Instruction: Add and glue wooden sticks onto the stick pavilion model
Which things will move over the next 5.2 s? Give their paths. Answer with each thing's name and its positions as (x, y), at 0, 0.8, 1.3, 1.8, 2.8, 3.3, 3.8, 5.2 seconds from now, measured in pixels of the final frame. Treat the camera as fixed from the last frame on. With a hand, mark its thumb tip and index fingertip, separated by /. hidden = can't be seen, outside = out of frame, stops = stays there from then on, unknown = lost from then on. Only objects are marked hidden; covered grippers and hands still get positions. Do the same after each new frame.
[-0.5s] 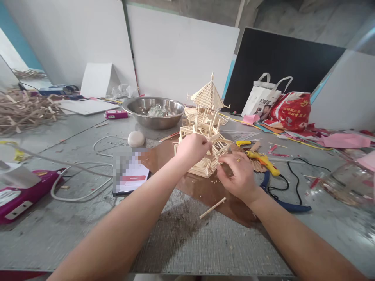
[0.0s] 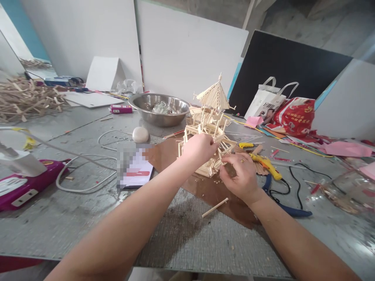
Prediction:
left hand: (217, 145)/(211, 151) (218, 144)/(212, 152) (216, 145)/(211, 151) (216, 145)/(211, 150) (211, 145)/(209, 150) (212, 146)/(211, 151) (209, 147)/(212, 150) (207, 147)/(211, 150)

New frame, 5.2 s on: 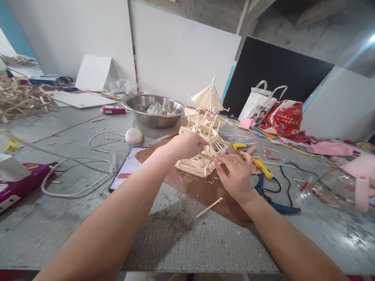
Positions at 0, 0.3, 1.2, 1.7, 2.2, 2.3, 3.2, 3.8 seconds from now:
short wooden stick: (212, 152) (212, 152) (214, 153) (216, 152) (213, 149) (213, 149) (217, 147) (231, 156)
right hand: (219, 162)/(216, 161) (218, 163)/(216, 161) (220, 164)/(219, 163) (225, 164)/(223, 161) (222, 163)/(217, 158) (222, 163)/(216, 158) (228, 161)/(223, 156) (239, 156)/(236, 154)

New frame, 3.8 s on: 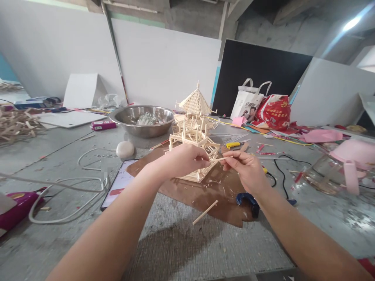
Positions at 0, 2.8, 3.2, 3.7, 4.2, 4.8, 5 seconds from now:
stick pavilion model with pointed roof: (195, 117) (200, 114) (205, 119) (209, 119) (208, 117) (206, 118) (204, 118)
short wooden stick: (219, 159) (176, 118) (178, 119) (180, 121) (181, 122) (174, 118) (174, 116)
left hand: (206, 163)/(207, 167) (182, 119)/(183, 122) (182, 120)/(185, 122) (184, 124)/(189, 124) (185, 125)/(189, 125) (180, 121)/(185, 121) (178, 119)/(184, 119)

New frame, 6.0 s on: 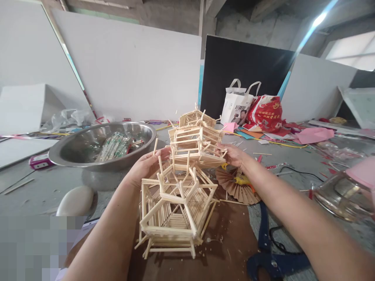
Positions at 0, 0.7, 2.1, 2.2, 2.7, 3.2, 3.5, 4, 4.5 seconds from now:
left hand: (162, 153)/(170, 149) (161, 152)/(170, 148) (158, 150)/(167, 147) (157, 149)/(166, 146) (156, 149)/(165, 145) (155, 149)/(164, 146) (156, 149)/(164, 146) (158, 151)/(167, 148) (161, 150)/(170, 148)

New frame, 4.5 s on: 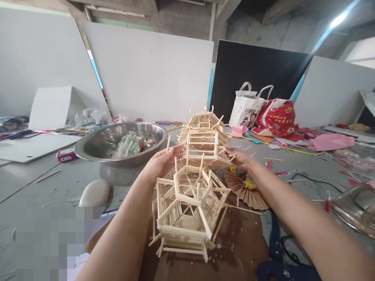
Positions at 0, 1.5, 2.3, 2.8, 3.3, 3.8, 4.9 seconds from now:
stick pavilion model with pointed roof: (204, 140) (205, 140) (198, 140) (197, 140) (197, 140) (203, 140) (202, 138)
short wooden stick: (168, 144) (166, 142) (157, 142) (158, 143) (158, 143) (169, 140) (175, 146)
left hand: (174, 149)/(182, 147) (173, 147)/(181, 145) (165, 145)/(170, 141) (164, 146)/(171, 143) (165, 146)/(173, 143) (173, 145)/(182, 144) (180, 153)/(190, 149)
right hand: (223, 148)/(226, 154) (222, 148)/(225, 154) (216, 146)/(217, 150) (214, 146)/(215, 151) (214, 146)/(216, 150) (220, 146)/(221, 153) (223, 145)/(220, 135)

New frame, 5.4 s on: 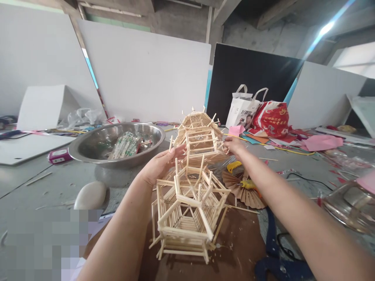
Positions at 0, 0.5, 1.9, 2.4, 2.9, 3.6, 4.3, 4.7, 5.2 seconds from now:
hexagonal stick frame: (190, 210) (190, 210) (190, 210) (190, 210) (190, 210) (190, 210) (195, 210) (200, 213) (213, 218)
short wooden stick: (171, 144) (169, 144) (168, 150) (169, 154) (164, 158) (227, 259) (241, 255) (241, 240) (261, 222)
left hand: (175, 151)/(185, 147) (174, 150)/(184, 147) (173, 154)/(177, 151) (175, 160)/(176, 158) (170, 163)/(168, 167) (218, 260)/(217, 278) (156, 216)/(158, 208) (170, 238)/(173, 208) (213, 262)/(206, 240)
right hand: (219, 144)/(221, 140) (218, 146)/(220, 147) (211, 149)/(213, 147) (209, 154)/(209, 152) (222, 157)/(222, 157) (240, 271)/(223, 250) (241, 249)/(232, 240) (246, 245)/(236, 236) (261, 226)/(251, 216)

